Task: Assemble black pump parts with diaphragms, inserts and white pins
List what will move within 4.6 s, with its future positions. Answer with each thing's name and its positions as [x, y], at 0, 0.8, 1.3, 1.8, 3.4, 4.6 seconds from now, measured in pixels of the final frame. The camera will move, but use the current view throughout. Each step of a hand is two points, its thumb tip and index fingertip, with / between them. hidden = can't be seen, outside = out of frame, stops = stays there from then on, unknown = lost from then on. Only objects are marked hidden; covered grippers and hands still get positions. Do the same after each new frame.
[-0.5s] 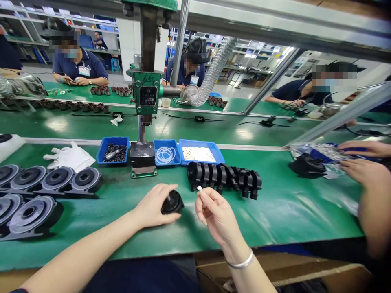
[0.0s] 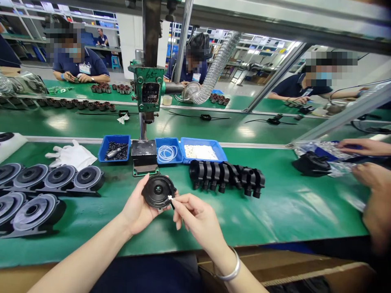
black pump cover with spout: [158, 192] [164, 187] [166, 187] [164, 183] [172, 196] [171, 195]
left hand: [151, 176]/[168, 178] [156, 189]/[165, 178] [163, 191]/[171, 178] [159, 185]/[167, 174] unknown
right hand: [174, 201]/[172, 207] [168, 199]/[168, 210] [170, 198]/[169, 212] [165, 193]/[165, 205] [172, 191]/[169, 189] [171, 191]/[168, 189]

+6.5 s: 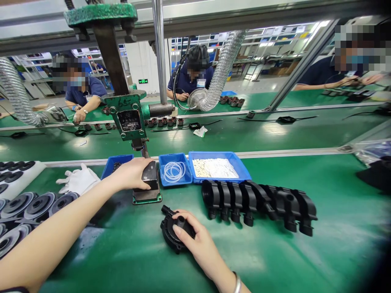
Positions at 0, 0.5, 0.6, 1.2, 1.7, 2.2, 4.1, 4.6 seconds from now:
black pump cover with spout: [177, 230] [177, 231] [178, 230] [185, 214] [158, 212] [150, 227] [137, 203] [139, 159]
round pump housing with grey face: hidden hidden hidden [119, 231] [155, 233] [151, 236] [132, 216] [137, 168]
press lever with red knob: [159, 42] [159, 42] [159, 42] [159, 42] [159, 42] [159, 42] [159, 42] [171, 74]
left hand: [148, 187]/[155, 161] [134, 172]/[131, 146] [114, 182]/[112, 153] [124, 252]/[128, 205] [154, 260]/[149, 205] [155, 263]/[152, 209] [135, 233]/[136, 191] [140, 179]/[140, 152]
right hand: [174, 226]/[173, 220] [177, 226]/[174, 220] [180, 223]/[176, 217] [192, 209]/[181, 202] [159, 203]/[161, 201] [147, 230]/[147, 220] [157, 159]/[161, 134] unknown

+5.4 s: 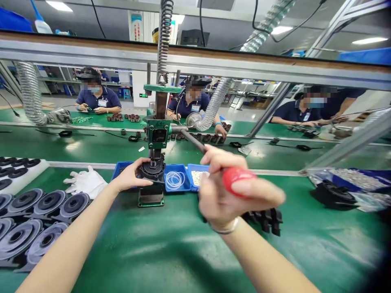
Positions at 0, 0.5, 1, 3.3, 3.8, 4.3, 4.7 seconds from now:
black pump cover with spout: [152, 168] [166, 222] [176, 234] [315, 200] [325, 195] stops
round pump housing with grey face: [151, 176] [162, 232] [168, 241] [311, 205] [323, 202] stops
press lever with red knob: [206, 152] [189, 83] stops
left hand: [152, 184]/[151, 162] [159, 248]/[161, 214] [163, 258]/[161, 212] unknown
right hand: [206, 168]/[231, 179] [180, 208]/[180, 188] [157, 247]/[157, 212] [300, 202]/[329, 205] [267, 184]/[265, 181] [200, 182]/[199, 180] [203, 180]/[201, 182]

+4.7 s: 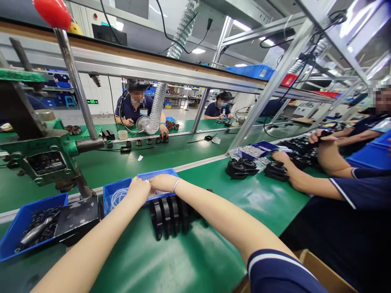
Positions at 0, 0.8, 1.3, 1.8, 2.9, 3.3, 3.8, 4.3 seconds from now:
small white pin: hidden hidden [143, 190] [116, 256] [102, 274] [142, 249] [140, 227] [122, 261]
small white ring insert: hidden hidden [111, 271] [98, 271] [99, 272] [142, 247] [139, 226] [122, 257]
black pump cover with spout: [156, 218] [156, 218] [156, 218] [156, 218] [156, 218] [156, 218] [151, 211] [116, 260]
left hand: [145, 189]/[146, 193] [143, 195]/[142, 199] [112, 265]/[115, 265] [97, 270]/[103, 266] [98, 269]/[104, 274] outside/[115, 272] [112, 283]/[120, 270] [96, 282]/[98, 242]
right hand: [153, 187]/[153, 189] [152, 188]/[152, 190] [144, 188]/[145, 185] [116, 251]/[124, 247] [101, 277]/[104, 282] [140, 259]/[138, 261] [139, 235]/[141, 237] [122, 267]/[120, 272]

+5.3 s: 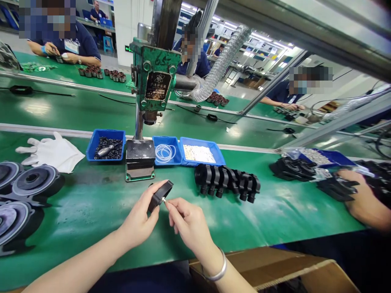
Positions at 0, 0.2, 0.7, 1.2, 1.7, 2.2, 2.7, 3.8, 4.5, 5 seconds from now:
black pump cover with spout: [160, 195] [159, 193] [159, 193] [159, 190] [158, 188] [162, 187] [161, 202] [175, 184] [158, 195] [160, 205]
round pump housing with grey face: [11, 224] [11, 224] [11, 224] [11, 224] [11, 224] [11, 224] [11, 224] [132, 220] [148, 210] [147, 211]
left hand: [159, 206]/[164, 183] [157, 206]/[164, 183] [152, 207]/[165, 184] [153, 204]/[162, 181] [150, 203]/[162, 181] [150, 198]/[162, 180] [150, 210]/[160, 190] [134, 244]/[134, 199] [151, 228]/[146, 187] [152, 229]/[145, 187]
right hand: [168, 203]/[167, 217] [166, 202]/[168, 216] [164, 202]/[165, 214] [163, 198]/[161, 207] [165, 200]/[162, 207] [162, 196]/[167, 204] [152, 198]/[147, 193] [181, 177]/[174, 178] [154, 187]/[156, 186] [150, 205]/[150, 198]

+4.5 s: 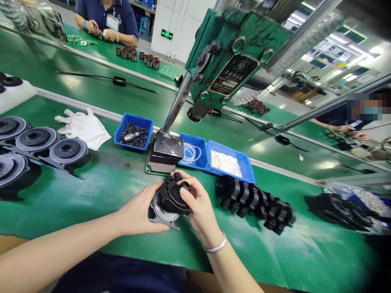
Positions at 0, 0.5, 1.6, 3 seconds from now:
black pump cover with spout: [176, 195] [171, 204] [171, 205] [182, 133]
round pump housing with grey face: [164, 208] [163, 209] [161, 210] [176, 143]
left hand: [165, 227]/[166, 184] [166, 229]/[164, 183] [166, 232]/[166, 185] [180, 154]/[181, 123]
right hand: [180, 189]/[180, 188] [170, 205]/[171, 198] [168, 205]/[169, 197] unknown

